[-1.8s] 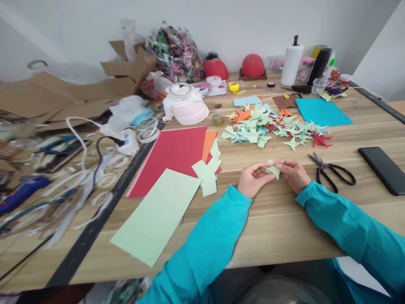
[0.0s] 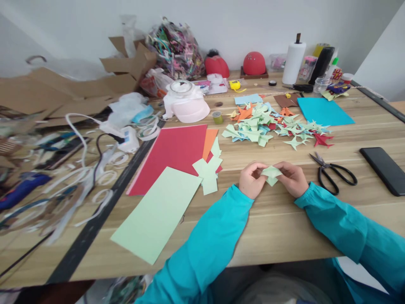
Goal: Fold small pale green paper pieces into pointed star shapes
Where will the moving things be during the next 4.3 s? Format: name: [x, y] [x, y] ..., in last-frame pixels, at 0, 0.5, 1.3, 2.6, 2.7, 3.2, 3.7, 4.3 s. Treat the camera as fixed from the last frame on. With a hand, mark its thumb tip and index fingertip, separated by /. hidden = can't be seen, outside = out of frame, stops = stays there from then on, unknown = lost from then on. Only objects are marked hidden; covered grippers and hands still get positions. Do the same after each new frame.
small pale green folded paper: [271, 174] [273, 175] [271, 185] [272, 176] [272, 176] [271, 177] [273, 172] [274, 173]
left hand: [270, 173]/[269, 169] [272, 173]/[271, 169] [275, 174]/[277, 171] [270, 170]/[273, 165] [271, 170]/[275, 165] [266, 164]/[271, 165] [265, 163]/[271, 163] [268, 166]/[272, 165]
right hand: [273, 175]/[270, 170] [274, 174]/[274, 170] [270, 177]/[270, 180] [270, 175]/[273, 175] [270, 175]/[273, 175] [270, 175]/[271, 174] [272, 169]/[273, 170] [272, 171]/[272, 170]

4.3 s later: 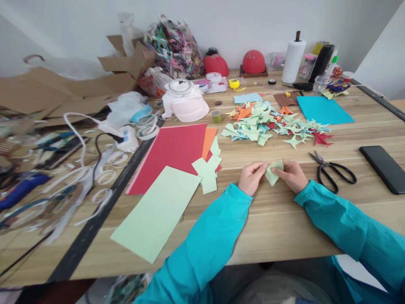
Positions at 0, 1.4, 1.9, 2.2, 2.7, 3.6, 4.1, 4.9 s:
small pale green folded paper: [273, 172] [274, 173] [274, 174] [274, 174] [274, 176] [272, 181] stops
left hand: [267, 165]/[271, 164] [274, 170]/[271, 168] [272, 170]/[269, 170] [272, 170]/[270, 169] [273, 171]/[273, 168] [274, 172]/[274, 171] [277, 175]/[277, 174] [275, 175]/[278, 172]
right hand: [271, 170]/[271, 169] [271, 172]/[271, 170] [272, 171]/[273, 172] [272, 171]/[274, 171] [270, 174]/[275, 173] [267, 178]/[271, 178] stops

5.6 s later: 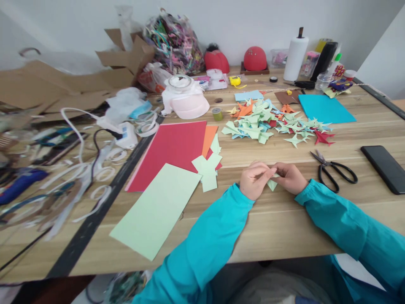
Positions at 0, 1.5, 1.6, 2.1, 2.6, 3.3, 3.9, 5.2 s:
small pale green folded paper: [272, 183] [273, 178] [273, 179] [275, 176] [270, 167] [269, 170] [269, 171] [277, 179]
left hand: [274, 170]/[276, 178] [272, 169]/[274, 169] [273, 170]/[276, 167] [272, 170]/[276, 164] [268, 165]/[268, 161] [269, 167]/[269, 163] [272, 170]/[270, 164] [272, 172]/[274, 169]
right hand: [267, 179]/[270, 177] [269, 178]/[273, 176] [268, 179]/[272, 177] [270, 175]/[272, 173] [276, 162]/[273, 171] [272, 169]/[272, 172] [275, 167]/[273, 172] [274, 173]/[275, 176]

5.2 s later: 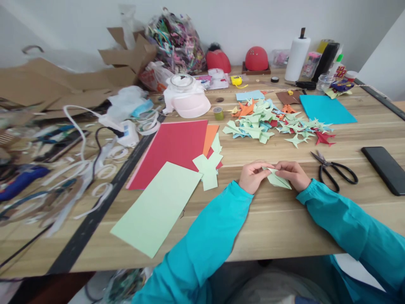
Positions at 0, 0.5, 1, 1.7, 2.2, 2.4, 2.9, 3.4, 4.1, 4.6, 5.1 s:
small pale green folded paper: [277, 179] [277, 178] [276, 177] [276, 177] [275, 178] [273, 179] [272, 178] [272, 179] [272, 176] [273, 170] [272, 167]
left hand: [273, 171]/[275, 168] [269, 167]/[271, 165] [267, 165]/[268, 163] [267, 163]/[267, 163] [274, 167]/[272, 165] [276, 170]/[273, 171] [266, 162]/[270, 167] [277, 172]/[273, 170] [273, 168]/[273, 168] [275, 171]/[272, 164] [270, 166]/[266, 160]
right hand: [274, 173]/[276, 175] [275, 173]/[278, 175] [276, 172]/[278, 175] [274, 172]/[278, 176] [273, 172]/[277, 175] [272, 173]/[276, 176] [271, 174]/[275, 177] [272, 174]/[275, 177] [272, 171]/[276, 176] [274, 167]/[276, 171] [276, 166]/[274, 159]

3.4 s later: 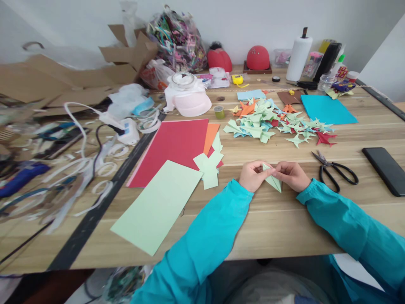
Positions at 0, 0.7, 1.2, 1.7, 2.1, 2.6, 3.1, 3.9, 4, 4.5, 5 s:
small pale green folded paper: [273, 178] [273, 175] [274, 170] [273, 167] [276, 172] [276, 173] [274, 167] [274, 171] [273, 172] [273, 167] [277, 168]
left hand: [278, 171]/[274, 170] [274, 167]/[274, 168] [276, 171]/[273, 164] [271, 166]/[267, 160] [271, 167]/[270, 165] [277, 171]/[273, 171] [278, 173]/[269, 164] [275, 167]/[270, 170] [275, 168]/[270, 171] [280, 175]/[272, 161] [281, 181]/[275, 164]
right hand: [272, 174]/[276, 177] [273, 170]/[277, 176] [275, 166]/[277, 170] [277, 165]/[275, 159] [281, 160]/[279, 170] [279, 162]/[276, 166] [275, 166]/[276, 161] [274, 169]/[279, 173] [274, 168]/[280, 174] [277, 165]/[282, 172] [274, 167]/[279, 171]

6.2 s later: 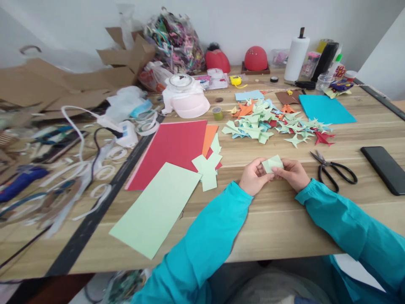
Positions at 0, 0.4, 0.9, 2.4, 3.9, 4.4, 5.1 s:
small pale green folded paper: [272, 165] [273, 166] [270, 168] [272, 154] [276, 166] [276, 165] [269, 154]
left hand: [279, 176]/[271, 164] [281, 177]/[273, 168] [271, 165]/[267, 171] [277, 162]/[274, 163] [280, 172]/[273, 174] [277, 166]/[272, 170] [263, 158]/[261, 156]
right hand: [273, 169]/[274, 172] [278, 161]/[276, 174] [271, 170]/[271, 178] [277, 149]/[275, 163] [270, 161]/[275, 166] [277, 153]/[279, 165] [275, 156]/[274, 155]

